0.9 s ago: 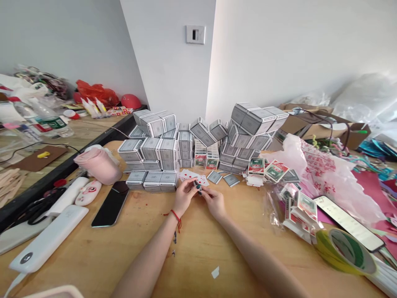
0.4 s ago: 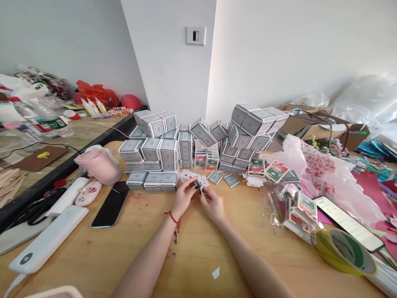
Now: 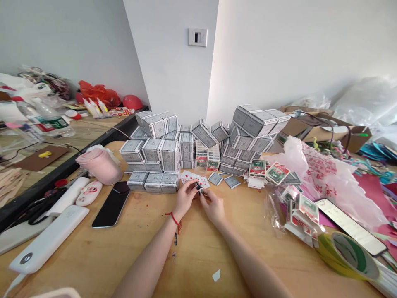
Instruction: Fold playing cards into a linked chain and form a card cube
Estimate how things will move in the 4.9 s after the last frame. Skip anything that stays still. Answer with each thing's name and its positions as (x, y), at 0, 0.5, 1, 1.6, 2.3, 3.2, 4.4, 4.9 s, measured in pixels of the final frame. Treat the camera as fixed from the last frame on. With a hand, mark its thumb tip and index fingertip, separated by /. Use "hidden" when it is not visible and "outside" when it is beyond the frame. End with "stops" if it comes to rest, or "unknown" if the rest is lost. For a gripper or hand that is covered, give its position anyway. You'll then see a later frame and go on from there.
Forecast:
left hand: (198, 188)/(198, 181) (200, 189)/(199, 182) (198, 187)/(196, 181) (196, 186)/(194, 181) (201, 191)/(201, 191) (198, 188)/(200, 193) (198, 187)/(199, 197) (202, 191)/(202, 197)
right hand: (202, 196)/(199, 192) (203, 194)/(200, 193) (202, 195)/(199, 192) (200, 198)/(197, 191) (203, 196)/(200, 198) (206, 188)/(205, 194) (208, 190)/(205, 192) (212, 189)/(210, 190)

